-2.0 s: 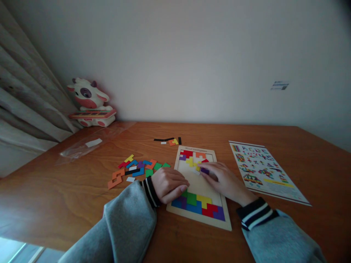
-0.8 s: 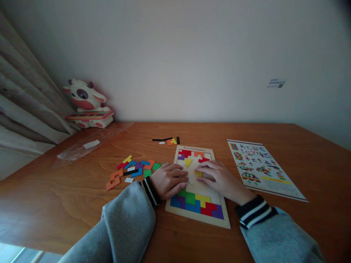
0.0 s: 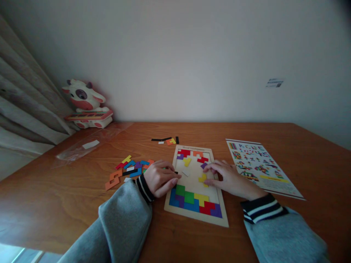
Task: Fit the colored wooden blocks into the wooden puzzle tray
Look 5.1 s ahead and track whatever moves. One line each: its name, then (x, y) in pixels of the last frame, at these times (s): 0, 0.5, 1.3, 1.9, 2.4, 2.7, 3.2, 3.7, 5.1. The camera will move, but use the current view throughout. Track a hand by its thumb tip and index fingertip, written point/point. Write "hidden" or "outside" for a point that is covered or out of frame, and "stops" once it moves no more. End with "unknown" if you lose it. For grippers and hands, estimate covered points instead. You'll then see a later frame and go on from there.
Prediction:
yellow L-shaped block: (203, 179) (194, 175) (197, 176) (198, 178) (199, 179) (192, 175) (182, 177) (175, 180) (176, 184)
yellow T-shaped block: (187, 161) (187, 161) (188, 161) (191, 160) (194, 161) (194, 161) (194, 161) (194, 161) (192, 168)
black bar block: (177, 172) (180, 165) (180, 162) (187, 164) (190, 165) (185, 165) (185, 165) (185, 165) (184, 168)
left hand: (176, 180)/(182, 178) (178, 179)/(184, 175) (181, 181)/(190, 172) (181, 181)/(191, 169) (182, 182)/(192, 174) (179, 174)/(184, 177) (175, 166)/(179, 173) (175, 165)/(178, 171) (180, 173)/(186, 170)
right hand: (206, 181)/(205, 173) (196, 179)/(199, 173) (196, 180)/(194, 174) (193, 185)/(189, 179) (210, 182)/(201, 176) (197, 181)/(194, 174) (191, 182)/(183, 179) (186, 189)/(177, 182) (198, 173)/(191, 167)

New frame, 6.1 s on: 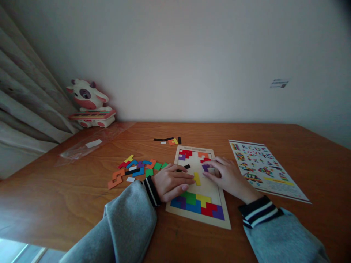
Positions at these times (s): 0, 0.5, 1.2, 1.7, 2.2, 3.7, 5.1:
yellow T-shaped block: (197, 178) (191, 170) (190, 170) (188, 170) hidden hidden hidden
small purple corner block: (206, 167) (203, 168) (199, 171) (198, 175) (196, 170) stops
black bar block: (186, 167) (183, 165) (180, 162) stops
red zigzag block: (206, 160) (205, 161) (201, 165) (200, 170) (206, 170) (209, 184) (206, 192)
left hand: (186, 188)/(195, 183) (186, 182)/(192, 177) (192, 190)/(201, 183) (192, 190)/(201, 182) (191, 182)/(197, 176) stops
right hand: (204, 172)/(203, 164) (209, 166)/(209, 159) (202, 173)/(197, 164) (209, 170)/(198, 164) (205, 173)/(202, 169) (211, 191)/(205, 181) (211, 189)/(203, 183)

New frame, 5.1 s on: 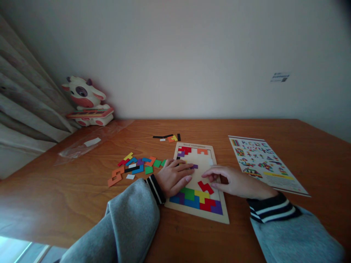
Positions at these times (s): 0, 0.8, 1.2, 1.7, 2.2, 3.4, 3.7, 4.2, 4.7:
yellow T-shaped block: hidden hidden hidden (185, 165) (196, 165) (194, 161) stops
small purple corner block: (195, 167) (195, 167) (195, 164) (194, 161) (197, 157) stops
black bar block: (178, 158) (178, 158) hidden hidden hidden (195, 172) (202, 174) (208, 172) (216, 181)
left hand: (190, 178)/(197, 172) (190, 178)/(197, 172) (190, 177)/(197, 169) (180, 162)/(185, 163) (181, 164)/(186, 161) (186, 175)/(194, 171) (188, 177)/(196, 174) (186, 172)/(192, 172) (179, 171)/(188, 166)
right hand: (211, 185)/(203, 179) (209, 190)/(212, 188) (207, 167)/(202, 166) (200, 174)/(192, 166) (204, 170)/(194, 162) (200, 177)/(196, 175) (204, 176)/(199, 169) (209, 176)/(204, 171) (214, 178)/(211, 174)

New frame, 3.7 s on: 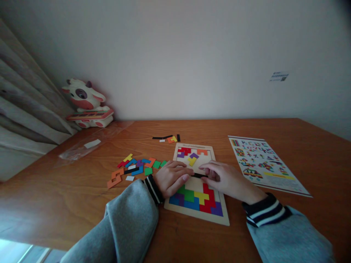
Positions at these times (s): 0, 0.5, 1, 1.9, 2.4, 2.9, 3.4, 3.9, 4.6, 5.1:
yellow T-shaped block: (192, 161) (192, 161) (192, 161) (192, 161) (192, 161) (192, 171) (197, 182) (192, 181) (190, 187) (192, 188)
black bar block: (200, 175) (207, 173) (214, 182) (217, 193) stops
left hand: (187, 177)/(195, 175) (185, 173)/(191, 172) (178, 172)/(187, 166) stops
right hand: (203, 177)/(198, 169) (209, 177)/(203, 171) (213, 179)/(211, 174) (207, 178)/(208, 180) (208, 170)/(207, 172) (200, 174)/(190, 170) (200, 184)/(194, 180) (193, 180)/(194, 176) (192, 183)/(195, 182) (206, 162)/(200, 158)

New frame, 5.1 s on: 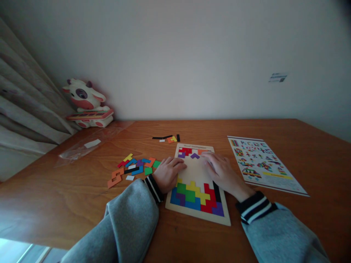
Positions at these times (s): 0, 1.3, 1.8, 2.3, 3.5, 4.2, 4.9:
orange U-shaped block: (202, 152) (199, 165) (191, 168) (189, 167) (195, 181) stops
small white block: hidden (198, 171) (194, 176) hidden (205, 170) (204, 176) (202, 188)
left hand: (177, 173)/(187, 168) (176, 174)/(187, 167) (177, 174)/(191, 168) (179, 175)/(191, 172) (179, 188)/(194, 191) stops
right hand: (206, 162)/(200, 158) (204, 169)/(199, 165) (198, 172)/(191, 168) (203, 171)/(198, 169) (203, 172)/(201, 166) (202, 175)/(201, 172) (199, 181)/(202, 177)

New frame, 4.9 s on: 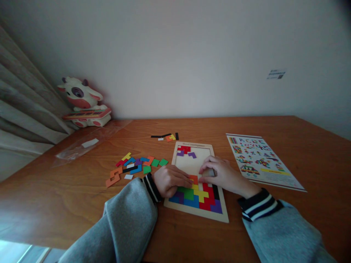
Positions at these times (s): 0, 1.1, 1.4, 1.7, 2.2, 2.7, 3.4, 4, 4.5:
small purple corner block: (192, 155) (192, 155) (191, 155) (193, 161) (194, 161) (195, 162) (185, 172) (184, 175) (184, 180)
small purple corner block: (180, 153) (180, 153) (180, 154) (182, 154) (181, 156) (186, 160) (182, 158) stops
left hand: (177, 186)/(192, 189) (178, 186)/(192, 189) (175, 167)/(186, 158) (177, 166)/(186, 159) (176, 178)/(192, 174) (180, 171)/(188, 165) (177, 172)/(187, 169) (174, 178)/(185, 179) (177, 175)/(188, 175)
right hand: (198, 179)/(201, 174) (210, 160)/(205, 158) (199, 164)/(192, 155) (200, 167)/(194, 164) (206, 171)/(198, 175) (204, 166)/(195, 164) (202, 171)/(190, 159) (197, 176)/(191, 177) (203, 163)/(196, 161)

